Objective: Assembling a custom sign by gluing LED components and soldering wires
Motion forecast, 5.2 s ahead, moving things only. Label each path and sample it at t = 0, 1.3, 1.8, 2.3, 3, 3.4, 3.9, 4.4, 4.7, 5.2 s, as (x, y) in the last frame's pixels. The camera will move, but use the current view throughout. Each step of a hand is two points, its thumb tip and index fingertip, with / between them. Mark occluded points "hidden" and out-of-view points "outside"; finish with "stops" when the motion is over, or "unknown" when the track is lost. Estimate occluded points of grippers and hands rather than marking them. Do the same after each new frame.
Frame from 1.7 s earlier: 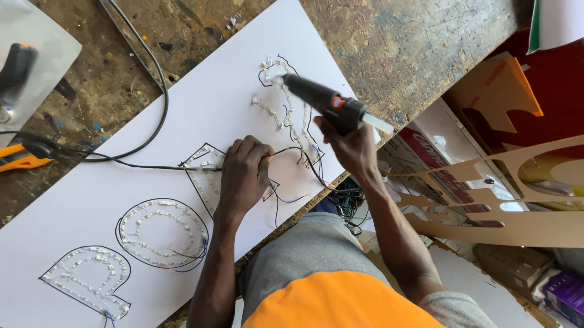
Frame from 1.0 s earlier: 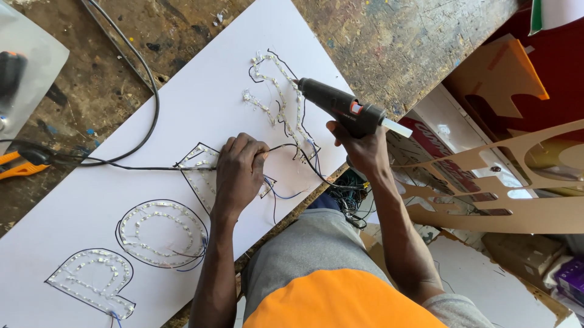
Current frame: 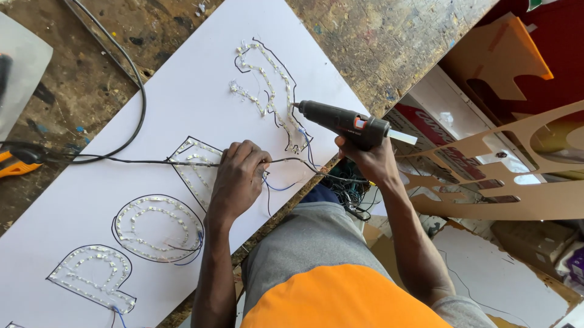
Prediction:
black hot glue gun: (347, 123) (327, 121) (333, 126) (358, 140) (350, 171) (344, 167) (374, 151) (438, 129) (447, 108) (473, 104)
black glue gun power cord: (201, 164) (205, 163) (208, 163) (217, 170) (218, 170) (219, 171) (224, 173) (249, 181) (233, 189) (224, 206)
left hand: (268, 162)/(270, 162) (269, 160)/(270, 160) (269, 158)/(271, 158) (271, 179)/(272, 180) (275, 179)/(275, 180) (275, 178)/(275, 180) (274, 173)/(276, 174) (243, 179)/(243, 180) (226, 183)/(224, 184) (235, 210)/(225, 190)
right hand: (334, 141)/(336, 142) (322, 144)/(330, 119) (328, 154)/(337, 133) (339, 159)/(337, 146) (341, 188)/(344, 166) (338, 185)/(340, 172) (349, 166)/(355, 164) (413, 125)/(418, 126) (437, 116)/(429, 102) (467, 117)/(457, 94)

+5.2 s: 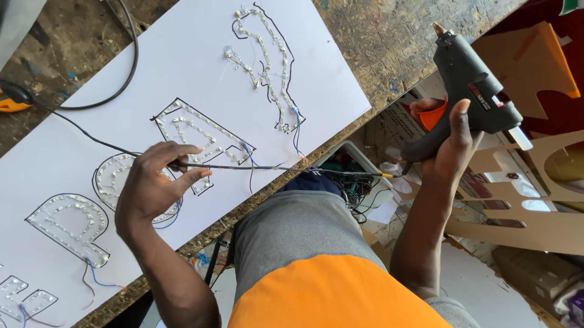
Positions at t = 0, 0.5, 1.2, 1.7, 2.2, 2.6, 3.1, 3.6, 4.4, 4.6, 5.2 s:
black hot glue gun: (469, 89) (431, 81) (410, 88) (256, 140) (561, 53) outside outside outside outside outside hidden
black glue gun power cord: (192, 165) (136, 179) (71, 232) (81, 281) (256, 81) outside outside outside stops
left hand: (207, 174)/(200, 152) (135, 173)/(123, 171) (20, 232)/(11, 220) outside outside outside (325, 42)/(335, 20) outside (170, 110)/(192, 93) (192, 139)/(178, 119) (9, 312)/(15, 281)
right hand: (462, 103)/(459, 83) (432, 84)/(429, 80) (417, 82)/(420, 61) (327, 92)/(325, 70) (513, 15)/outside (384, 30)/outside (341, 94)/(352, 70) (354, 47)/(368, 42) (230, 155)/(213, 109) (180, 216)/(146, 176) (51, 228)/(16, 238)

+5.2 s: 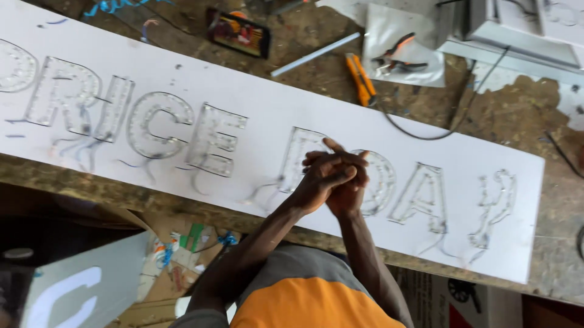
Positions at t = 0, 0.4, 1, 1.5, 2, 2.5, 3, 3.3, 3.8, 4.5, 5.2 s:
soldering iron with blue and beige handle: hidden hidden hidden hidden outside outside outside outside outside (254, 74) (502, 183)
left hand: (356, 175)/(366, 165) (218, 152)/(234, 146) (209, 156)/(222, 149) (79, 29)/(105, 26) outside outside outside outside outside (232, 110)/(236, 94) (424, 191)/(455, 156)
right hand: (368, 158)/(329, 140) (256, 130)/(216, 131) (194, 156)/(185, 139) (98, 148)/(92, 144) (92, 13)/outside outside outside outside (129, 93)/(130, 89) (246, 122)/(243, 103) (457, 175)/(438, 166)

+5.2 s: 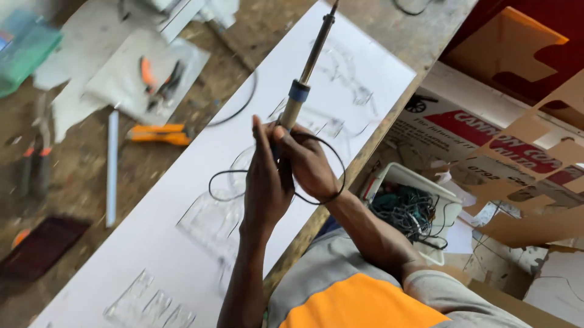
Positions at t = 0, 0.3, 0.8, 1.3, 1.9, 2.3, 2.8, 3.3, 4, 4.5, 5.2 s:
soldering iron with blue and beige handle: (297, 95) outside outside outside outside outside outside outside outside stops
left hand: (284, 153)/(258, 116) (376, 49)/(371, 14) outside outside outside outside outside outside outside outside (358, 6)/(357, 3)
right hand: (278, 122)/(266, 130) outside outside outside outside outside outside outside outside outside (346, 54)/(344, 52)

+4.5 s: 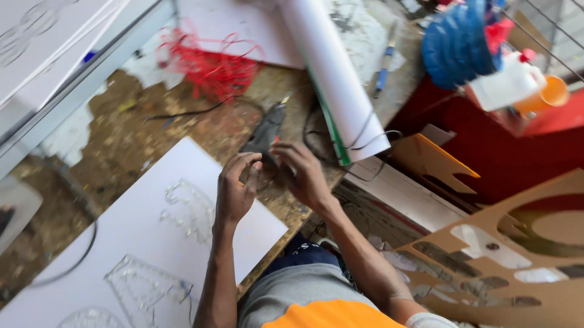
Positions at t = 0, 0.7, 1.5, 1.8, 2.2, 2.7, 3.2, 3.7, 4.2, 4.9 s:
tangled bundle of red wire: (212, 69) (212, 69) (164, 50) (156, 157) (50, 326) outside outside outside outside outside
left hand: (258, 161)/(262, 155) (167, 218)/(170, 209) (151, 145)/(144, 135) (83, 237)/(59, 197) outside outside outside outside outside outside
right hand: (281, 164)/(269, 155) (177, 240)/(176, 237) (178, 86)/(158, 45) (174, 157)/(156, 147) outside/(48, 316) outside outside outside outside outside

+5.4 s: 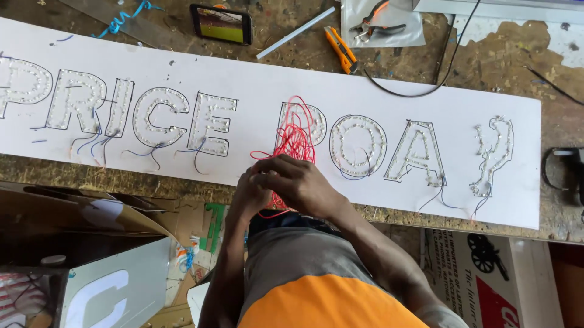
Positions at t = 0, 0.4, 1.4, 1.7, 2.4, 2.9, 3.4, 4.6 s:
tangled bundle of red wire: (290, 155) (234, 118) (116, 82) (114, 81) (110, 70) (91, 65) (98, 60) (46, 58)
left hand: (272, 176)/(274, 175) (225, 134)/(232, 145) (99, 95)/(114, 106) (105, 96)/(121, 105) (111, 91)/(118, 86) (123, 108)/(100, 81) (106, 101)/(101, 69) (69, 79)/(36, 56)
right hand: (261, 180)/(256, 182) (232, 157)/(232, 153) (151, 148)/(132, 138) (153, 137)/(140, 136) (200, 113)/(197, 84) (182, 91)/(186, 70) (147, 84)/(140, 82) (250, 80)/(246, 70)

